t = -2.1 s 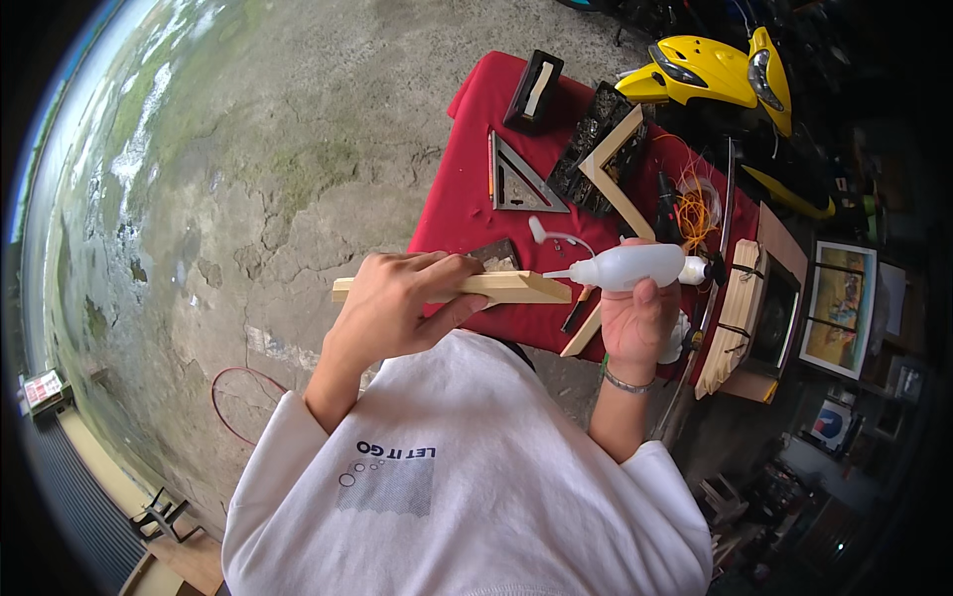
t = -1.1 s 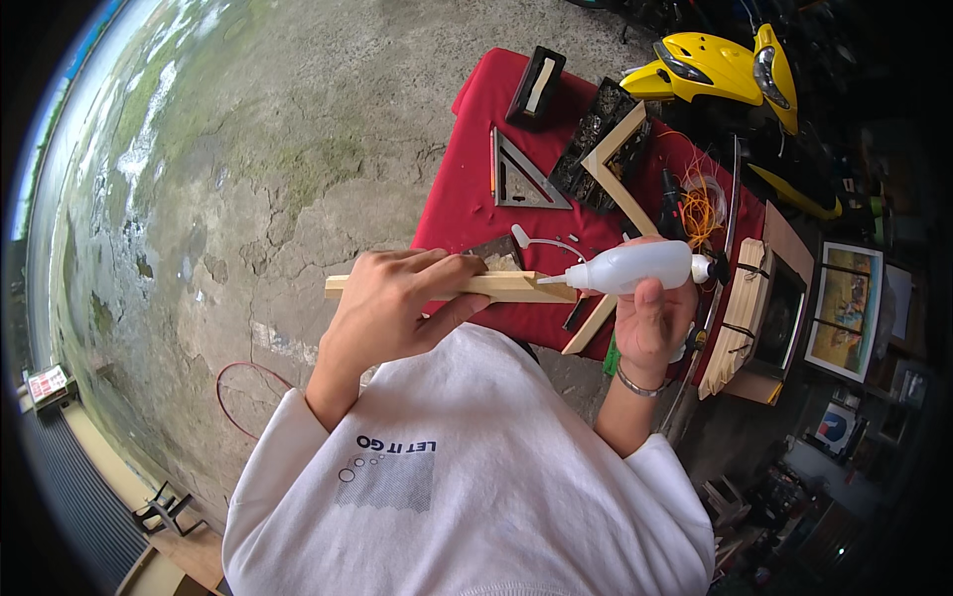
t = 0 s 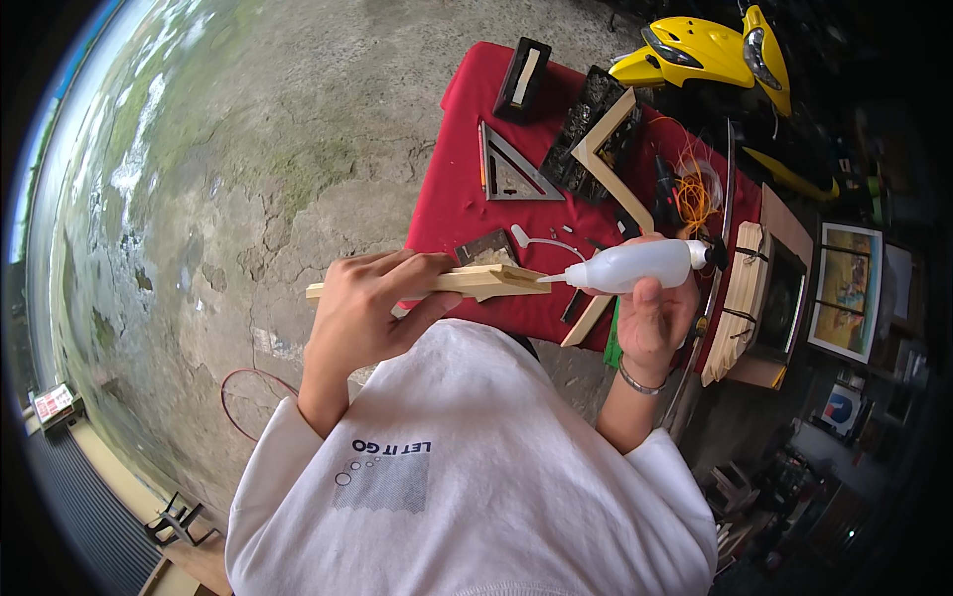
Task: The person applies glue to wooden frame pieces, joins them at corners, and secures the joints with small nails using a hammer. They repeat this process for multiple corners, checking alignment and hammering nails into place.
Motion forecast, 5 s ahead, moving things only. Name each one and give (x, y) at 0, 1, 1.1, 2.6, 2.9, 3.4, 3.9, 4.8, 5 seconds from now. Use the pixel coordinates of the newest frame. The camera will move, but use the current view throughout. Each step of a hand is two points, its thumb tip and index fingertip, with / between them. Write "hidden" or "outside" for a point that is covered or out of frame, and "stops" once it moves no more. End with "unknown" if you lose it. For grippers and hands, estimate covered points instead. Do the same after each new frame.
white plastic glue bottle: (633, 267) (532, 145) (531, 141) (528, 130) (528, 130) (528, 130) (528, 130) hidden hidden
mitered wooden frame piece: (432, 283) (335, 250) (337, 243) (435, 283) (447, 291) (440, 307) (450, 310) (448, 303) (465, 309)
mitered wooden frame piece: (594, 311) (594, 311) (594, 311) (606, 288) (598, 305) (550, 229) (436, 198) (484, 232) (483, 234)
left hand: (449, 299)/(444, 272) (371, 257)/(337, 222) (375, 258)/(329, 213) (446, 291)/(443, 268) (465, 297)/(468, 273) (462, 312)/(463, 286) (473, 310)/(474, 285) (466, 308)/(469, 285) (480, 314)/(479, 291)
right hand: (648, 286)/(631, 248) (522, 149)/(529, 143) (518, 144)/(529, 138) (585, 310)/(609, 307) (585, 326)/(607, 318) (564, 270)/(564, 263) (474, 229)/(488, 207) (477, 249)/(492, 230) (486, 253)/(493, 234)

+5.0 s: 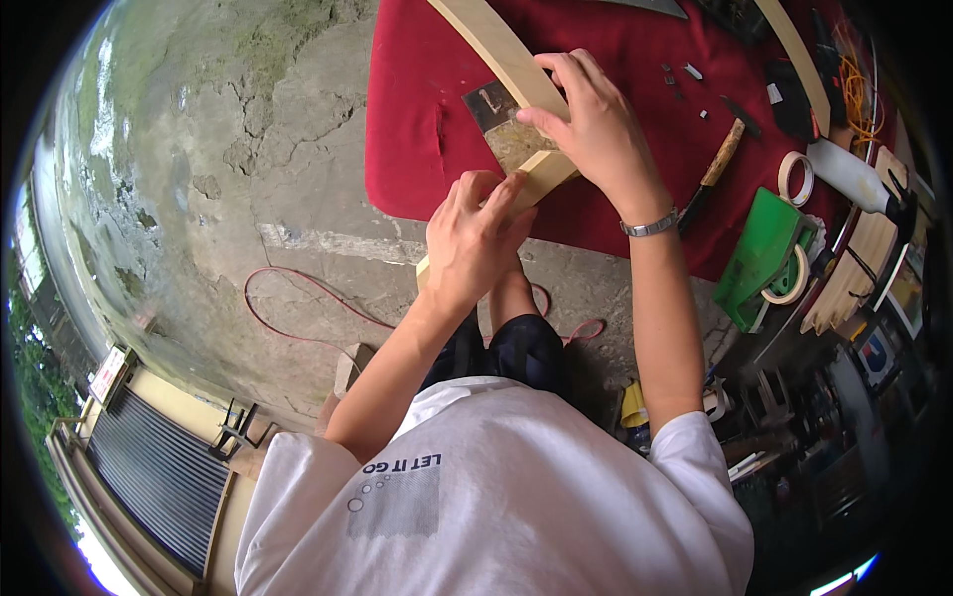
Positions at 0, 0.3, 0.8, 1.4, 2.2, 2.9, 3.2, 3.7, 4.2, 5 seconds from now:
mitered wooden frame piece: (494, 209) (492, 197) (499, 189) (487, 198) (487, 192) (485, 191) (487, 191) (487, 192) (483, 192) (479, 197)
mitered wooden frame piece: (511, 63) (511, 66) (535, 53) (531, 42) (530, 73) stops
left hand: (523, 214)/(520, 175) (524, 203)/(523, 165) (528, 197)/(543, 135) (513, 189)/(534, 137) (515, 191)/(499, 162) stops
right hand: (531, 102)/(542, 64) (580, 151)/(583, 111) (568, 162)/(570, 129) (564, 166)/(567, 130) (566, 167)/(558, 141) stops

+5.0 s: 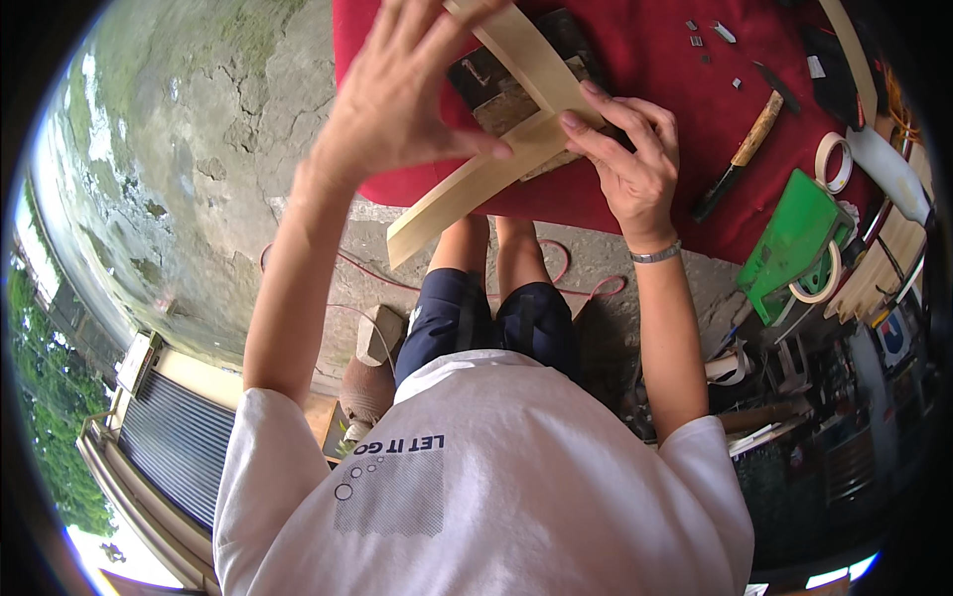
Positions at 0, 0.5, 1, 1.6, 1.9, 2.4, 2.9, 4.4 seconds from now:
mitered wooden frame piece: (518, 48) (516, 42) (491, 18) (484, 16) (462, 11) (491, 18) (483, 17) (480, 11)
strip of masking tape: hidden hidden hidden (782, 288) (784, 293) (752, 289) (637, 255) (566, 114)
left hand: (501, 110)/outside (523, 162)/(566, 43) (545, 151)/(582, 72) (532, 149)/(570, 67) (516, 141)/(544, 57) (523, 142)/(553, 55) (525, 144)/(560, 61) (534, 153)/(581, 83)
right hand: (574, 138)/(566, 117) (574, 140)/(564, 118) (580, 138)/(574, 112) (782, 301)/(768, 290) (778, 326)/(778, 313) (744, 314)/(740, 314) (633, 266)/(644, 241) (558, 119)/(544, 161)

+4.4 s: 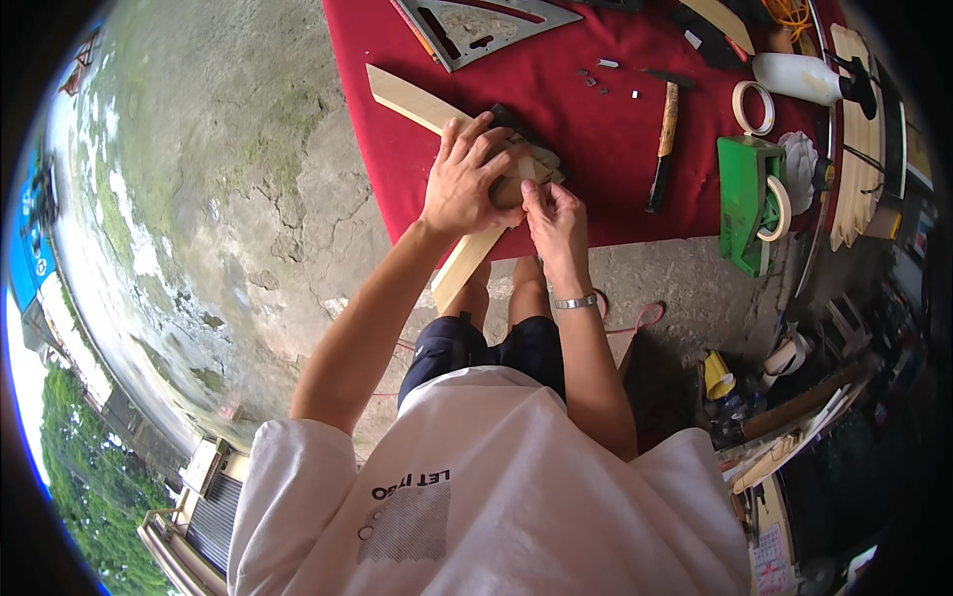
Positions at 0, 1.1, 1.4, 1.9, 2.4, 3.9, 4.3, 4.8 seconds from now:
mitered wooden frame piece: (450, 121) (448, 124) (448, 123) (447, 121) (443, 133) (453, 132) (457, 134) (460, 137)
left hand: (518, 207)/(529, 148) (528, 220)/(530, 146) (528, 224)/(532, 140) (516, 217)/(530, 142) (449, 150)/(472, 118) (499, 254)/(502, 225) (500, 246)/(504, 215) (539, 240)/(533, 222)
right hand: (524, 179)/(526, 211) (521, 162)/(557, 186) (530, 194)/(559, 207) (520, 192)/(530, 199) (510, 188)/(525, 188) (528, 185)/(514, 148) (535, 182)/(520, 144) (610, 97)/(610, 92)

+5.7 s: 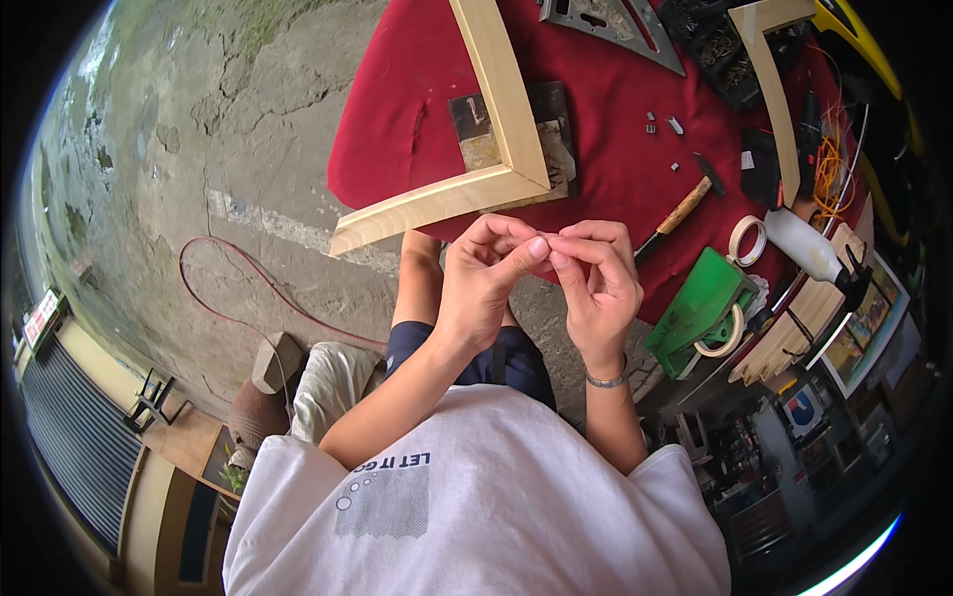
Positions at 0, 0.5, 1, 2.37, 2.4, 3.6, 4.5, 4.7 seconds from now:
small wooden-handled hammer: (675, 218) (675, 218) (675, 218) (675, 218) (684, 229) (561, 228) (558, 228) (574, 237)
small metal nail: (545, 243) (538, 262) (546, 256) (520, 172) stops
left hand: (535, 243)/(539, 230) (530, 264)/(532, 254) (529, 266)/(533, 255) (507, 185)/(510, 176) (507, 186)/(511, 177) (512, 191)/(513, 176) stops
right hand: (553, 251)/(558, 238) (539, 264)/(543, 245) (551, 249)/(555, 248) (656, 236)/(682, 235) (661, 239)/(682, 237) (567, 270)/(578, 250) (567, 269)/(581, 244) (571, 274)/(587, 249)

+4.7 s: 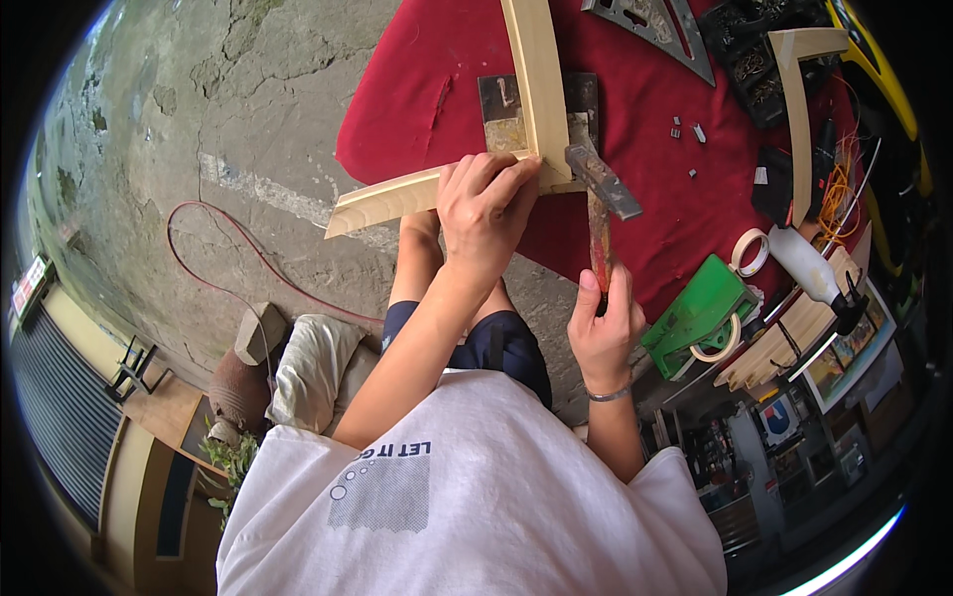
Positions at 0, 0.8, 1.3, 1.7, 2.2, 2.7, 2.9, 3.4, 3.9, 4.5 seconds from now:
mitered wooden frame piece: (438, 188) (440, 190) (465, 187) (471, 186) (469, 185) (468, 185) (467, 184) (468, 183) (472, 184) (452, 198)
mitered wooden frame piece: (538, 67) (538, 67) (540, 66) (541, 61) (542, 59) (542, 56) (542, 55) (543, 51) (546, 49) (534, 58)
small wooden-handled hammer: (600, 235) (604, 147) (610, 144) (592, 223) (662, 289) (649, 292) (595, 217) (583, 213) (582, 220) (655, 235)
left hand: (531, 178)/(535, 164) (532, 186)/(528, 150) (517, 184)/(580, 137) (523, 185)/(577, 137) unknown
right hand: (582, 269)/(600, 245) (562, 176)/(578, 178) (566, 176)/(583, 175) (588, 262)/(603, 247) (613, 298)/(629, 273) (616, 313)/(629, 284) (593, 261)/(606, 252) (588, 255)/(598, 254) (585, 261)/(596, 264) (645, 249)/(664, 234)

